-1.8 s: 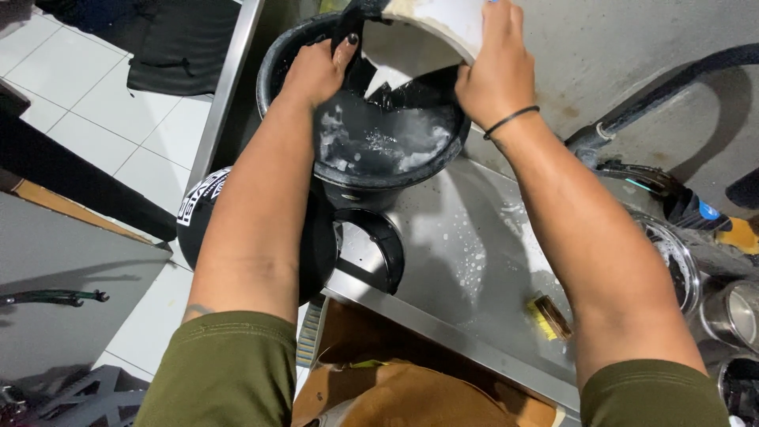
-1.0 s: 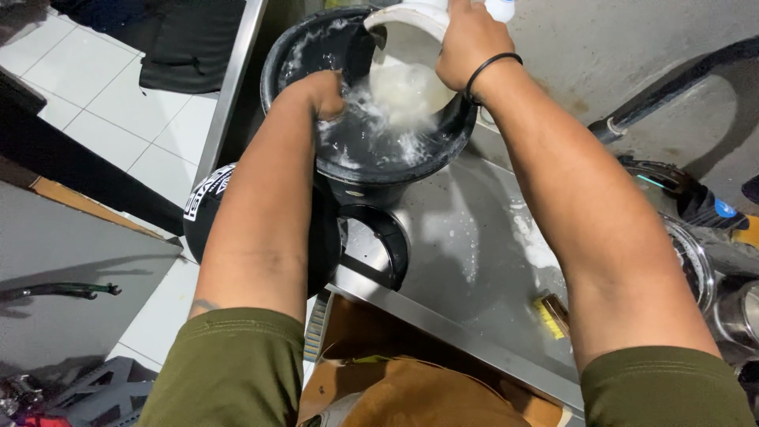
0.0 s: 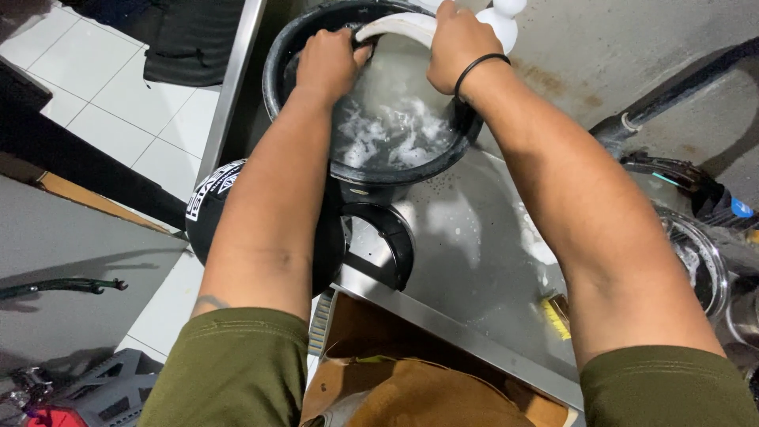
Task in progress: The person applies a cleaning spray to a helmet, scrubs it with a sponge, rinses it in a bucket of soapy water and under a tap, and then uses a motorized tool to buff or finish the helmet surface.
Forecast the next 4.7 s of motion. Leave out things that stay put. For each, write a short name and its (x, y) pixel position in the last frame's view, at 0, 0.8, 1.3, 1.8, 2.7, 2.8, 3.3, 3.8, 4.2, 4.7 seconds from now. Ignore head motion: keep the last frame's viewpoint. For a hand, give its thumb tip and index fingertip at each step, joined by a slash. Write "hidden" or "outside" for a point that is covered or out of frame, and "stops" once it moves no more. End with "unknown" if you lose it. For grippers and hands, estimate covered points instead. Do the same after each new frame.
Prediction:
white foam helmet liner with black padding: (401, 69) (401, 69) (403, 79) (401, 80) (413, 57) (416, 44) (407, 35) stops
left hand: (366, 50)/(347, 49) (367, 43)/(351, 41) (334, 103)/(342, 50) (377, 51)/(354, 49) (356, 48)/(335, 56) (354, 44)/(341, 43) (348, 50)/(332, 49) (335, 59)/(337, 73) (353, 69)/(342, 70) (350, 49)/(321, 51)
right hand: (441, 61)/(449, 19) (456, 64)/(455, 34) (452, 67)/(450, 53) (449, 74)/(449, 57) (486, 69)/(495, 42) (496, 71)/(504, 33) (460, 78)/(505, 54) (364, 95)/(352, 60) (391, 96)/(369, 66) (409, 90)/(410, 67)

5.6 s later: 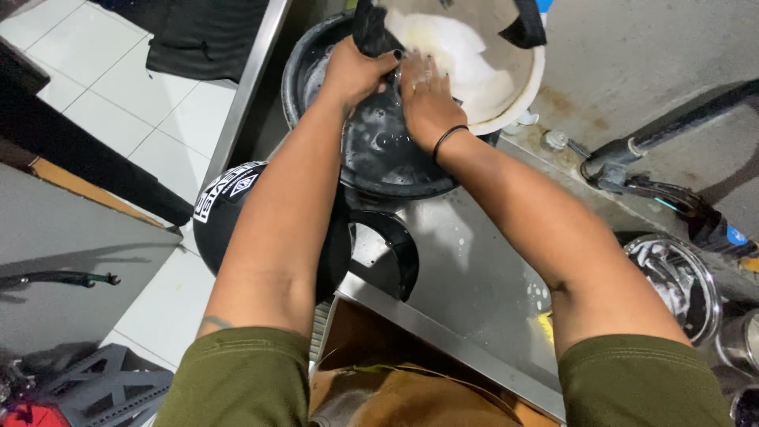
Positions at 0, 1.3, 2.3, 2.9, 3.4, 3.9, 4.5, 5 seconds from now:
white foam helmet liner with black padding: (453, 57) (645, 228) (618, 217) (563, 224) (566, 234) (548, 251) (548, 250) (577, 223)
left hand: (396, 52)/(368, 65) (614, 194)/(619, 164) (557, 215)/(559, 225) (520, 194)/(526, 206) (532, 193)/(532, 205) (533, 182)/(538, 199) (550, 177)/(550, 195) (528, 183)/(534, 192)
right hand: (425, 100)/(407, 61) (652, 259)/(659, 249) (654, 254)/(630, 244) (619, 244)/(592, 241) (645, 230)/(609, 229) (609, 240)/(619, 263) (630, 228)/(588, 234) (645, 235)/(624, 244)

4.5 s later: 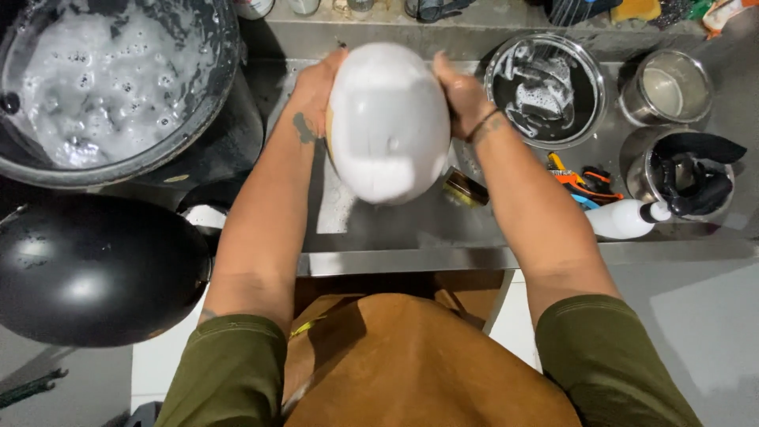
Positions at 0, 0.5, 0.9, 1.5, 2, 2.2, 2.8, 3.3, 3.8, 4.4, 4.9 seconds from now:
white foam helmet liner with black padding: (388, 122) (395, 76) (390, 71) (391, 76) (394, 72) (400, 81) (400, 89) (397, 66) (403, 106) stops
left hand: (339, 41)/(361, 61) (318, 63)/(351, 66) (313, 68)/(346, 63) (319, 83)/(344, 81) (323, 87)/(349, 84) (329, 82)/(339, 93) (320, 65)/(345, 70) (314, 77)/(351, 71) (322, 46)/(360, 63) (354, 60)/(361, 84) (371, 44)/(367, 78)
right hand: (441, 51)/(416, 82) (456, 51)/(448, 73) (468, 64)/(434, 61) (450, 74)/(426, 74) (455, 73)/(436, 72) (474, 72)/(437, 73) (468, 97)/(458, 95) (467, 83)/(447, 76) (473, 60)/(453, 86) (462, 49)/(426, 71) (464, 35)/(446, 58)

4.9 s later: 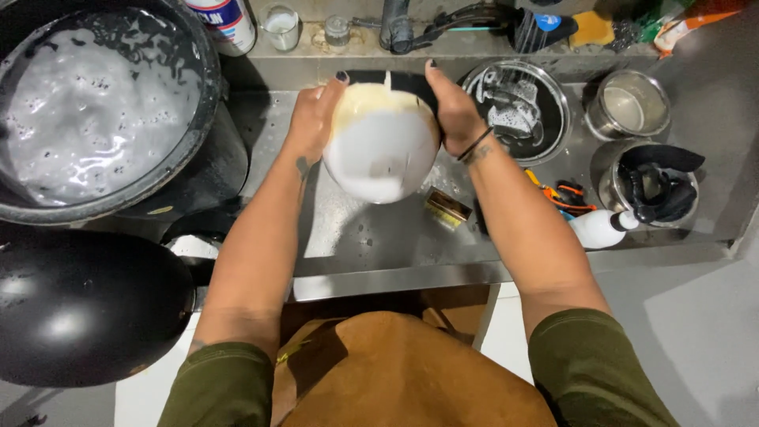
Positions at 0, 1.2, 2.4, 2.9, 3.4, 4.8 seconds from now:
white foam helmet liner with black padding: (382, 135) (370, 93) (359, 117) (317, 108) (310, 111) (332, 94)
black spray nozzle on hose: hidden outside (473, 34) (364, 129) (354, 160) (403, 125)
left hand: (343, 80)/(342, 110) (374, 111)/(361, 128) (332, 160)/(302, 133) (296, 156)/(261, 129) (294, 167)/(258, 135) (304, 146)/(278, 111)
right hand: (428, 69)/(414, 90) (404, 104)/(401, 128) (463, 55)/(471, 27) (359, 133)/(368, 107) (350, 166)/(363, 146) (395, 131)/(413, 110)

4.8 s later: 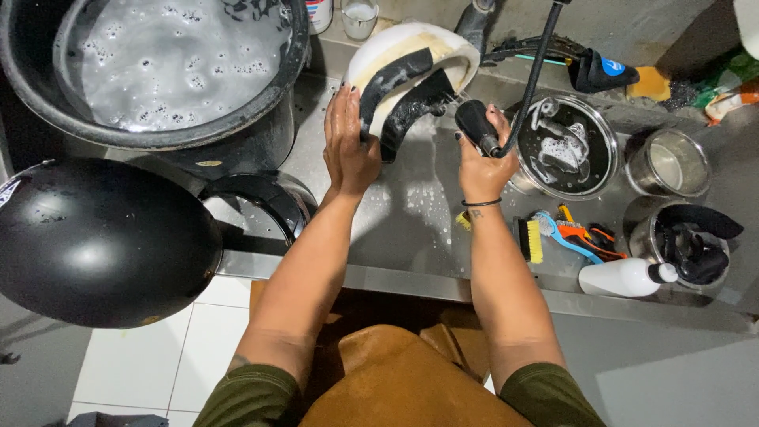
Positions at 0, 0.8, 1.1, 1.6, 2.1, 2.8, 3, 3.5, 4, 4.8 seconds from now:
white foam helmet liner with black padding: (409, 81) (416, 83) (421, 85) (428, 82) (432, 81) (434, 79) (429, 72) (425, 73) (430, 77) (430, 86)
black spray nozzle on hose: (477, 125) (467, 127) (481, 124) (464, 128) (475, 124) (443, 143) (439, 146) (457, 134) (482, 124) (496, 121)
left hand: (365, 128)/(355, 84) (370, 126)/(363, 91) (377, 125)/(377, 93) (377, 131)/(382, 97) (376, 130)/(384, 98) (373, 125)/(372, 93) (366, 122)/(361, 90) (363, 126)/(357, 89) (367, 125)/(367, 92) (370, 126)/(376, 93)
right hand: (458, 132)/(485, 113) (450, 136)/(479, 115) (463, 129)/(496, 112) (445, 140)/(473, 120) (456, 133)/(487, 114) (427, 156)/(450, 134) (423, 159)/(446, 134) (436, 146)/(463, 123) (461, 131)/(495, 113) (476, 124)/(512, 108)

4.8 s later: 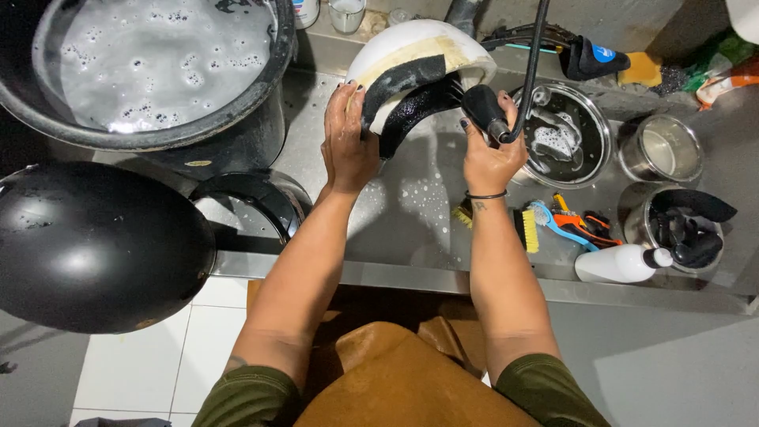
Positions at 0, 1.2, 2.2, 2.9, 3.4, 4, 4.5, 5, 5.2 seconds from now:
white foam helmet liner with black padding: (417, 78) (418, 76) (418, 75) (412, 80) (400, 72) (397, 70) (395, 67) (425, 117) (428, 119)
black spray nozzle on hose: (485, 111) (461, 119) (456, 122) (484, 113) (479, 114) (462, 122) (447, 129) (483, 112) (490, 109)
left hand: (359, 121)/(363, 87) (359, 120)/(359, 86) (356, 119)/(359, 86) (353, 123)/(347, 85) (349, 126)/(328, 84) (349, 123)/(324, 82) (350, 122)/(323, 83) (376, 138)/(370, 98) (381, 134)/(375, 99)
right hand: (466, 115)/(502, 98) (443, 127)/(473, 106) (437, 132)/(465, 110) (466, 117)/(499, 99) (459, 121)/(494, 102) (440, 131)/(471, 108) (429, 141)/(458, 114) (459, 121)/(504, 100) (467, 117)/(515, 99)

